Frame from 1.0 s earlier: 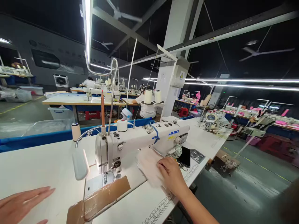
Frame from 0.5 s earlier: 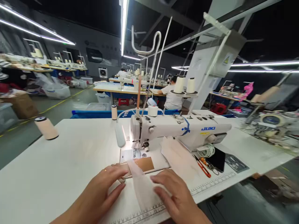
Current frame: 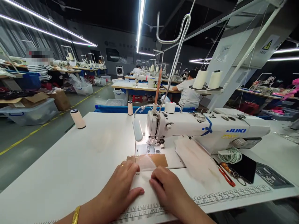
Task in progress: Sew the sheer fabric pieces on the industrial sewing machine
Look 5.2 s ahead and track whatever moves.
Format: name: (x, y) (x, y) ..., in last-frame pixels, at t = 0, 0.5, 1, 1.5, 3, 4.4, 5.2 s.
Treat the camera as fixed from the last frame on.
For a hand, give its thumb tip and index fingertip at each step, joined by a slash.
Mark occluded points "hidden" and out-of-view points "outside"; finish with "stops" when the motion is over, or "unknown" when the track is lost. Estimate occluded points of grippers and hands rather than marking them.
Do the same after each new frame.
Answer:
sheer pale pink fabric piece: (145, 177) (150, 182) (147, 181) (147, 178) (149, 178) (151, 172) (148, 169)
left hand: (138, 185)/(139, 176) (144, 166)/(139, 164) (150, 167)/(145, 171) (149, 164)/(143, 167) (149, 162)/(147, 159) (145, 158)/(148, 162) (148, 184)/(149, 170)
right hand: (153, 180)/(153, 184) (162, 178)/(166, 188) (145, 172)/(149, 167) (146, 164)/(150, 161) (149, 159)/(150, 163) (158, 157)/(151, 158) (151, 171)/(149, 163)

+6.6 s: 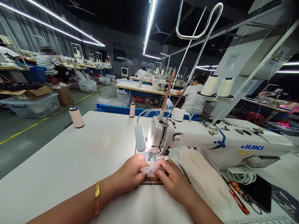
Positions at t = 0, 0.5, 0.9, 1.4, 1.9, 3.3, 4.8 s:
sheer pale pink fabric piece: (150, 169) (151, 175) (151, 172) (151, 164) (151, 163) (152, 161) (150, 172)
left hand: (145, 172)/(148, 180) (140, 178)/(147, 185) (139, 173)/(147, 179) (143, 165)/(147, 169) (146, 162)/(146, 170) (147, 164)/(144, 167) (142, 179)/(142, 188)
right hand: (158, 168)/(156, 174) (160, 179)/(156, 183) (160, 175)/(156, 178) (159, 162)/(153, 166) (159, 161)/(154, 166) (161, 159)/(154, 161) (156, 182)/(158, 188)

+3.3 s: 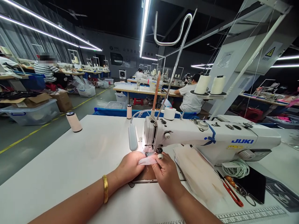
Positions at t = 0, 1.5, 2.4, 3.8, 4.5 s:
sheer pale pink fabric piece: (148, 161) (146, 172) (146, 168) (145, 162) (141, 167)
left hand: (144, 164)/(141, 167) (138, 179)/(139, 187) (137, 170)/(141, 175) (137, 162)/(137, 170) (143, 174)/(135, 173)
right hand: (156, 158)/(149, 161) (152, 181)/(153, 186) (154, 172)/(149, 175) (153, 167)/(147, 167) (151, 172)/(142, 168)

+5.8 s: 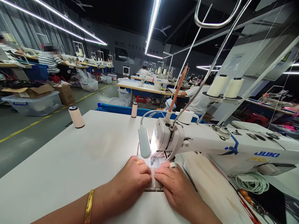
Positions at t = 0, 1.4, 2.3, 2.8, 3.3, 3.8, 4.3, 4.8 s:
sheer pale pink fabric piece: (154, 174) (151, 165) (135, 193) (144, 188) (147, 186) (150, 185) (151, 186) (151, 188)
left hand: (146, 177)/(148, 186) (144, 164)/(146, 168) (130, 174)/(132, 175) (143, 169)/(143, 165) (151, 174)/(144, 175) (154, 172)/(148, 178) (155, 174)/(151, 179) (157, 176)/(150, 177)
right hand: (165, 180)/(154, 179) (165, 172)/(154, 161) (144, 200)/(136, 199) (157, 184)/(155, 190) (154, 176)/(155, 179) (156, 174)/(156, 179) (156, 171)/(157, 179) (157, 172)/(157, 179)

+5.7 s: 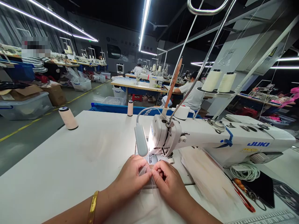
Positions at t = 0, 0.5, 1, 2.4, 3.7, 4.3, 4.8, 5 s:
sheer pale pink fabric piece: (149, 187) (151, 185) (151, 181) (150, 164) (151, 171) (150, 167) (149, 165) (148, 164)
left hand: (150, 172)/(145, 178) (144, 170)/(147, 179) (146, 168)/(146, 177) (144, 167)/(147, 169) (138, 179)/(144, 184) (143, 167)/(143, 176) (143, 165)/(144, 173) (147, 169)/(146, 169)
right hand: (155, 169)/(155, 177) (156, 167)/(155, 170) (160, 169)/(151, 171) (157, 163)/(154, 169) (164, 174)/(151, 175) (163, 170)/(151, 170) (164, 168)/(152, 166) (164, 167)/(152, 165)

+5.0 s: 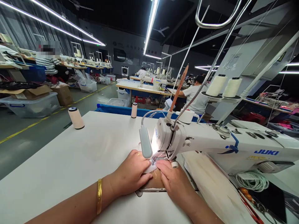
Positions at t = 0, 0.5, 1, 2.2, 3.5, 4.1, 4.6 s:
sheer pale pink fabric piece: (151, 167) (157, 172) (155, 172) (153, 164) (138, 147) outside (92, 162)
left hand: (149, 171)/(149, 171) (145, 168)/(140, 175) (149, 178)/(150, 183) (148, 169)/(148, 175) (138, 146)/(136, 146) outside (75, 155)/(83, 154)
right hand: (167, 170)/(155, 167) (174, 171)/(165, 175) (165, 179)/(159, 185) (168, 176)/(154, 172) (164, 176)/(151, 172) outside/(98, 203) (102, 154)/(112, 156)

